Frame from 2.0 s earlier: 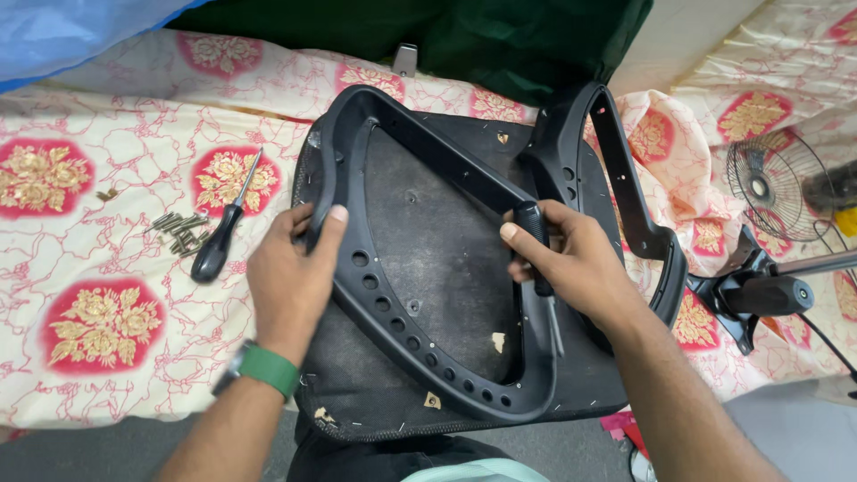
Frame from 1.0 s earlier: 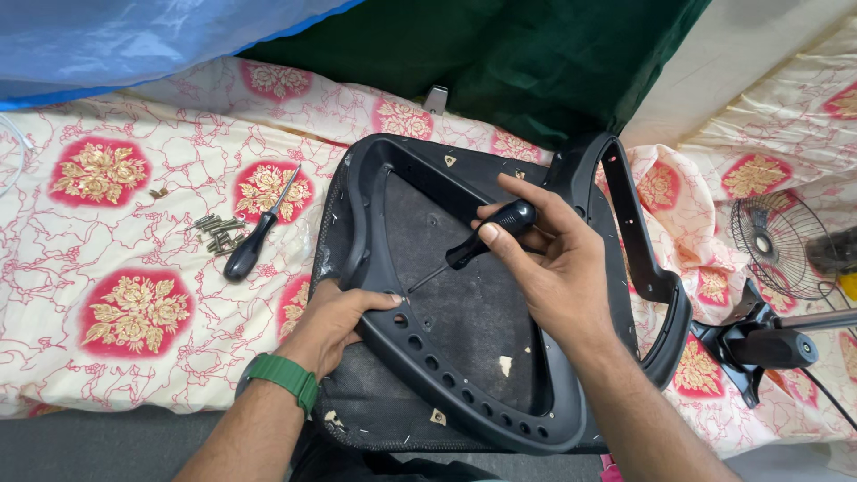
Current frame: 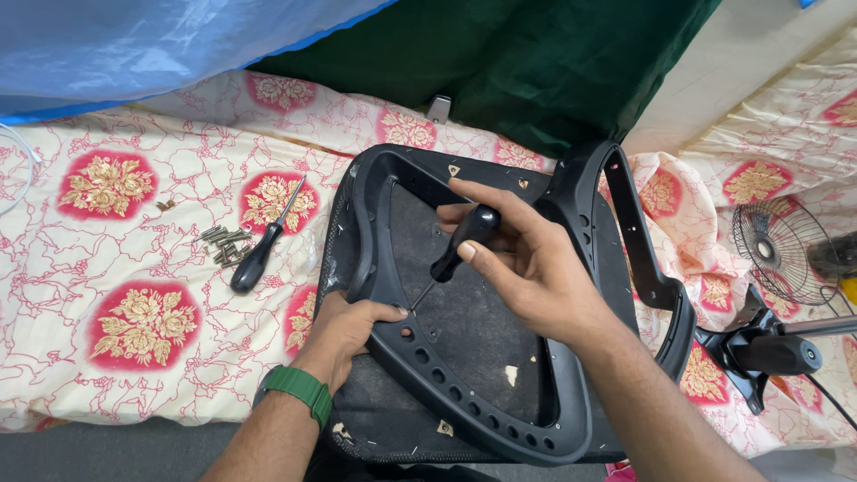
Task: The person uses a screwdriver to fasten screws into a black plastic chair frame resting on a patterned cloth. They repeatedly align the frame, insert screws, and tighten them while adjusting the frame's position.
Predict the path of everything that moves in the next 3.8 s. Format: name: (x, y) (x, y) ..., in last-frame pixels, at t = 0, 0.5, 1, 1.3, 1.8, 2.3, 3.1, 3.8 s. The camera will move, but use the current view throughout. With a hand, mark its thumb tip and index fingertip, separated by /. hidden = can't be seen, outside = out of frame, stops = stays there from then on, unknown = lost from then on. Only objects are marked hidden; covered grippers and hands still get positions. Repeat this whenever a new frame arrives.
left hand: (399, 312)/(369, 307) (398, 309)/(371, 293) (395, 307)/(359, 300) (394, 309)/(347, 298) (393, 308)/(354, 301) (392, 307)/(350, 303) (395, 308)/(361, 298) (395, 308)/(353, 306)
right hand: (462, 250)/(455, 184) (436, 243)/(446, 191) (446, 240)/(448, 175) (456, 232)/(461, 182) (480, 235)/(471, 179) (475, 233)/(463, 193) (471, 228)/(467, 203) (451, 234)/(449, 203)

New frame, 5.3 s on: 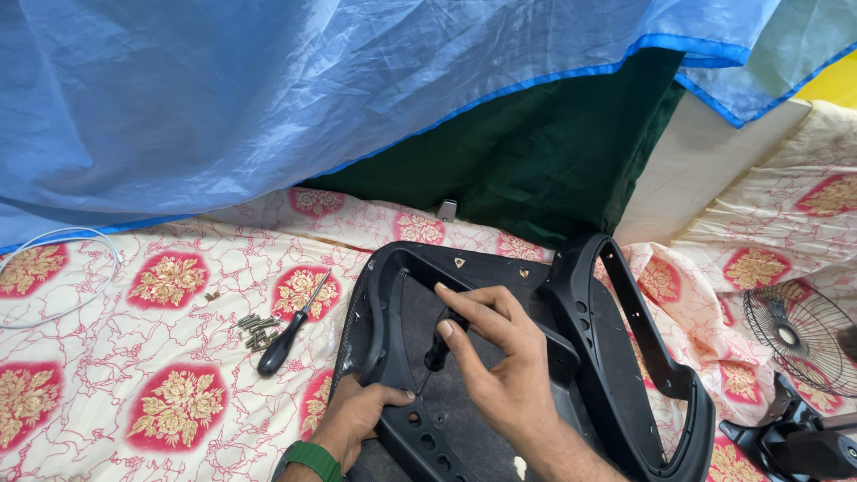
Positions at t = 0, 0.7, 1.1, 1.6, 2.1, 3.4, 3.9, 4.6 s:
left hand: (406, 394)/(374, 393) (405, 395)/(376, 390) (405, 393)/(366, 395) (403, 392)/(366, 398) (406, 393)/(366, 388) (404, 383)/(413, 340) (436, 374)/(434, 365) (436, 370)/(430, 364)
right hand: (445, 330)/(442, 295) (454, 324)/(445, 277) (444, 328)/(446, 303) (436, 340)/(442, 309) (438, 358)/(442, 322) (465, 353)/(464, 314) (463, 343)/(467, 289) (458, 320)/(457, 284)

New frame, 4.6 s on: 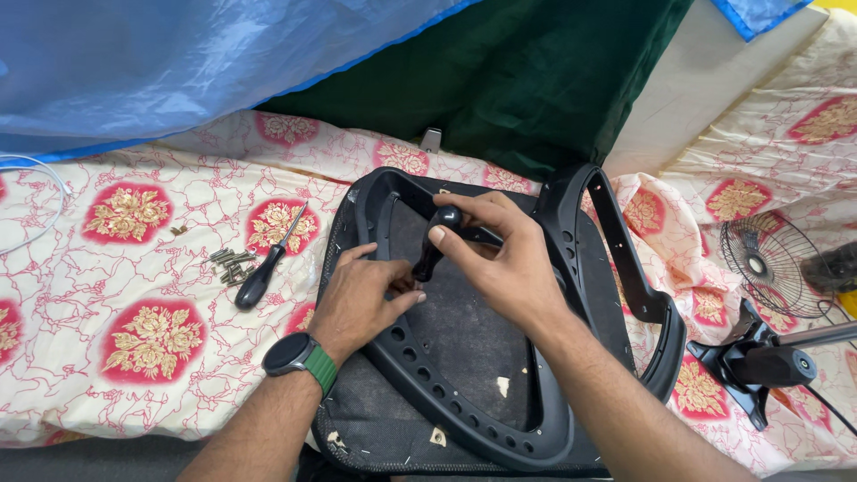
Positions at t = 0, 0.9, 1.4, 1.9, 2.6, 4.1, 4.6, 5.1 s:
left hand: (418, 296)/(412, 291) (416, 297)/(419, 286) (417, 300)/(412, 297) (420, 300)/(416, 299) (419, 306)/(417, 297) (380, 300)/(412, 295) (373, 291)/(410, 276) (387, 298)/(412, 291)
right hand: (440, 237)/(440, 202) (448, 219)/(450, 174) (447, 228)/(438, 183) (439, 233)/(438, 203) (451, 220)/(447, 200) (458, 225)/(456, 200) (460, 225)/(450, 195) (453, 228)/(448, 210)

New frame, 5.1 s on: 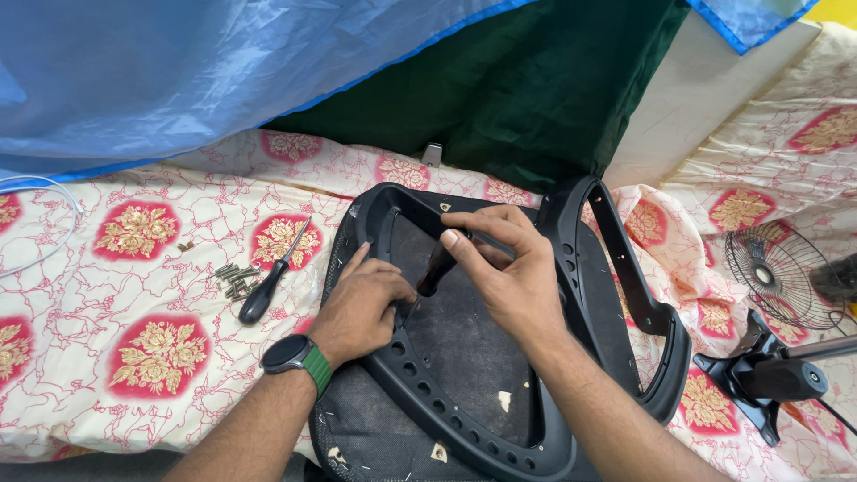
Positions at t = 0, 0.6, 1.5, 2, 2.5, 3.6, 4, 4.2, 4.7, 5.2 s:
left hand: (389, 310)/(414, 303) (391, 315)/(411, 313) (404, 326)/(413, 316) (383, 319)/(413, 310) (414, 325)/(417, 311) (394, 320)/(415, 313) (389, 321)/(414, 311) stops
right hand: (452, 242)/(448, 223) (450, 245)/(447, 220) (461, 242)/(441, 213) (454, 245)/(449, 219) (449, 237)/(464, 207) (460, 227)/(447, 199) (456, 235)/(449, 213) (458, 235)/(450, 202) (444, 243)/(444, 216) (459, 236)/(449, 201)

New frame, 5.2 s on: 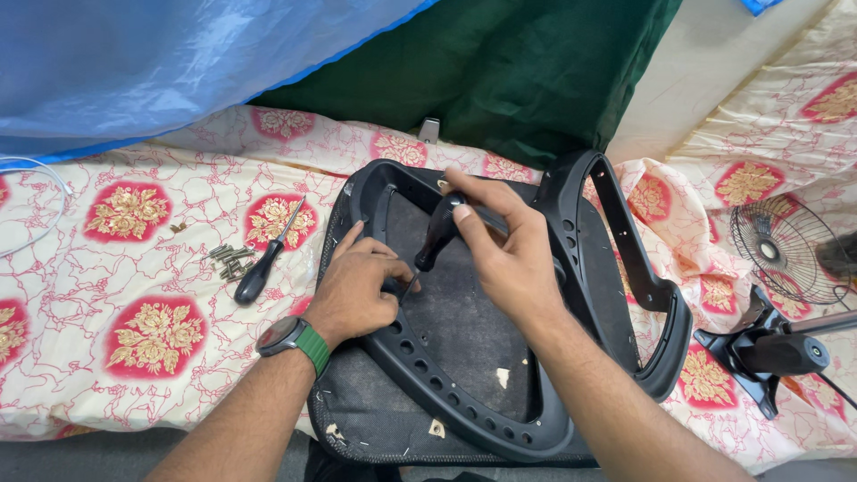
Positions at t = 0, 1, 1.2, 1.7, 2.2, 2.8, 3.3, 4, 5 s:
right hand: (457, 210)/(446, 173) (451, 216)/(446, 193) (451, 224)/(435, 188) (442, 224)/(434, 194) (457, 212)/(439, 188) (463, 218)/(442, 189) (448, 225)/(443, 193) (450, 218)/(440, 196) (446, 229)/(437, 197)

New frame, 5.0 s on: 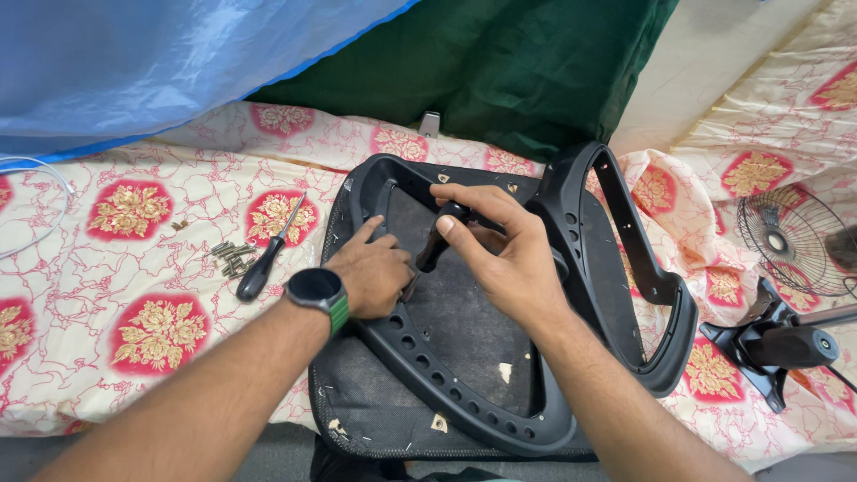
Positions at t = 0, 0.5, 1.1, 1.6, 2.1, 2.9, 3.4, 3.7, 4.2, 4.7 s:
black-handled screwdriver: (431, 253) (439, 262) (434, 259) (420, 262) (409, 271) (414, 272) (422, 270) (417, 270) (406, 269) (418, 274)
left hand: (389, 291)/(398, 287) (392, 299)/(396, 292) (390, 304)/(402, 289) (391, 304)/(405, 301) (395, 305)/(412, 294) (383, 319)/(397, 310) (386, 319)/(398, 309) (386, 312)/(398, 312) (381, 304)/(397, 299) (384, 310)/(400, 304)
right hand: (442, 224)/(433, 193) (456, 240)/(443, 206) (457, 242)/(438, 200) (447, 253)/(420, 214) (433, 274)/(408, 229) (420, 270)/(406, 227) (413, 260)/(412, 227) (429, 257)/(428, 205) (421, 267)/(404, 221) (424, 263)/(424, 233)

